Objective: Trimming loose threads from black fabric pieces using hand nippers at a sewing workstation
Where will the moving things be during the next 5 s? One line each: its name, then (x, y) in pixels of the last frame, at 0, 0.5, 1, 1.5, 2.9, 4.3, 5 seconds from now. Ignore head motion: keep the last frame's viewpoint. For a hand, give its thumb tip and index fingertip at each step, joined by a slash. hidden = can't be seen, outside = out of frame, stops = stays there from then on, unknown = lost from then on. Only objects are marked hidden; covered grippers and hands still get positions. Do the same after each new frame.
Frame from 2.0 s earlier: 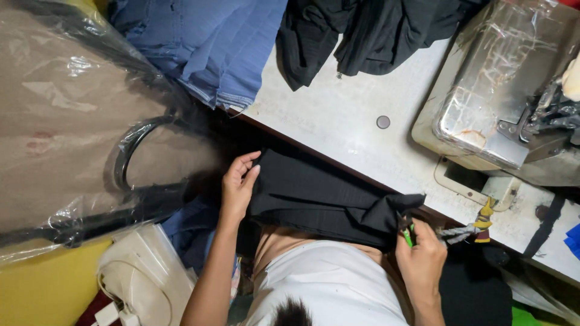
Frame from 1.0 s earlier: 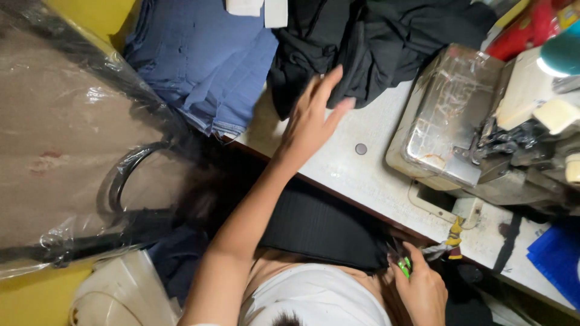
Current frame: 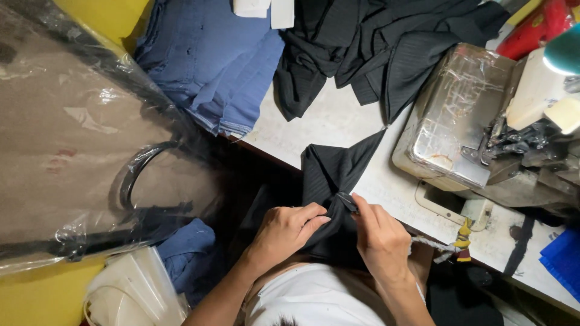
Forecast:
green-handled thread nippers: (350, 204) (351, 199) (353, 195) (399, 213) (404, 250) (408, 275) (406, 278)
black fabric piece: (332, 186) (335, 180) (337, 182) (338, 173) (311, 207) (328, 213) (377, 245)
black fabric piece: (411, 72) (411, 72) (411, 72) (411, 72) (411, 72) (411, 72) (418, 84)
left hand: (328, 221)/(321, 216) (330, 216)/(323, 213) (335, 216)/(324, 214) (364, 179)/(357, 179) (237, 176)/(237, 177) (253, 178)/(252, 173) (385, 138)/(406, 122)
right hand: (359, 212)/(357, 195) (358, 206)/(357, 190) (361, 204)/(358, 188) (394, 216)/(404, 200) (398, 247)/(398, 234) (420, 271)/(411, 253) (406, 272)/(397, 257)

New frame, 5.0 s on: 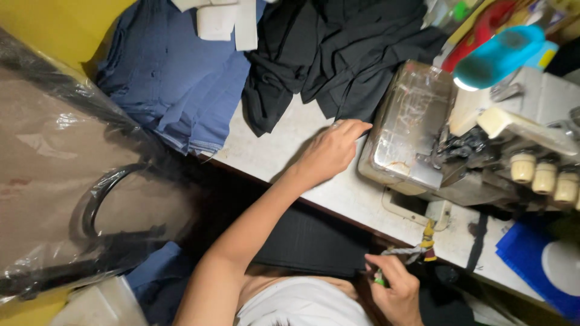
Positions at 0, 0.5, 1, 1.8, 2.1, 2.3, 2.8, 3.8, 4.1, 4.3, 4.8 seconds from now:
green-handled thread nippers: (378, 277) (360, 260) (351, 213) (361, 241) (342, 224) (320, 203) (323, 247) (361, 255) (371, 258) (368, 257) (366, 253)
black fabric piece: (370, 95) (341, 174) (327, 195) (325, 178) (290, 217) (279, 235) (292, 234) (282, 233) (290, 235) (293, 235) (295, 235)
left hand: (347, 146)/(364, 130) (314, 227)/(306, 230) (290, 254)/(297, 259) (343, 148)/(336, 145) (286, 209)/(287, 203) (281, 229)/(282, 225) (299, 234)/(304, 222) (204, 219)/(214, 224) (232, 211)/(226, 206) (231, 213)/(225, 215) (242, 206)/(238, 207)
right hand: (377, 271)/(367, 258) (341, 262)/(357, 235) (352, 219)/(357, 204) (356, 245)/(363, 226) (342, 230)/(347, 213) (326, 211)/(325, 196) (305, 252)/(312, 239) (366, 256)/(366, 250) (371, 246)/(372, 245) (371, 251)/(373, 246) (367, 254)/(375, 257)

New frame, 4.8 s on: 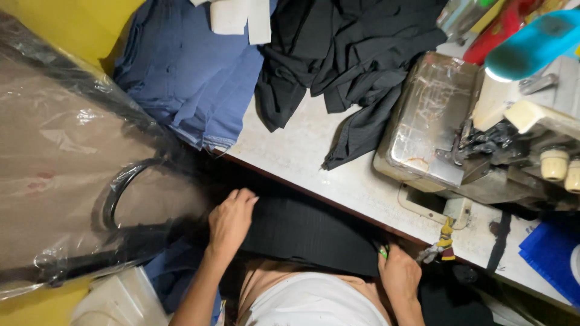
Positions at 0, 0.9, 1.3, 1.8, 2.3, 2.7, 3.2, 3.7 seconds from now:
green-handled thread nippers: (382, 250) (382, 238) (377, 225) (346, 236) (329, 238) (332, 166) (329, 172) (316, 193)
black fabric piece: (310, 231) (338, 233) (338, 233) (338, 233) (338, 233) hidden hidden hidden
black fabric piece: (362, 131) (326, 195) (321, 213) (298, 221) (297, 216) (298, 219) (299, 219) (290, 232)
black fabric piece: (349, 91) (359, 98) (352, 113) (341, 116) stops
left hand: (257, 201)/(252, 201) (309, 206)/(329, 204) (299, 225)/(304, 222) (280, 214)/(273, 214) (275, 207)/(279, 205) (281, 205)/(279, 207) (282, 205)/(282, 207) (289, 213)/(291, 215)
right hand: (383, 251)/(391, 254) (368, 230)/(378, 215) (365, 225)/(376, 208) (344, 238)/(350, 222) (338, 242)/(335, 232) (343, 170)/(341, 163) (337, 178)/(336, 169) (316, 201)/(320, 182)

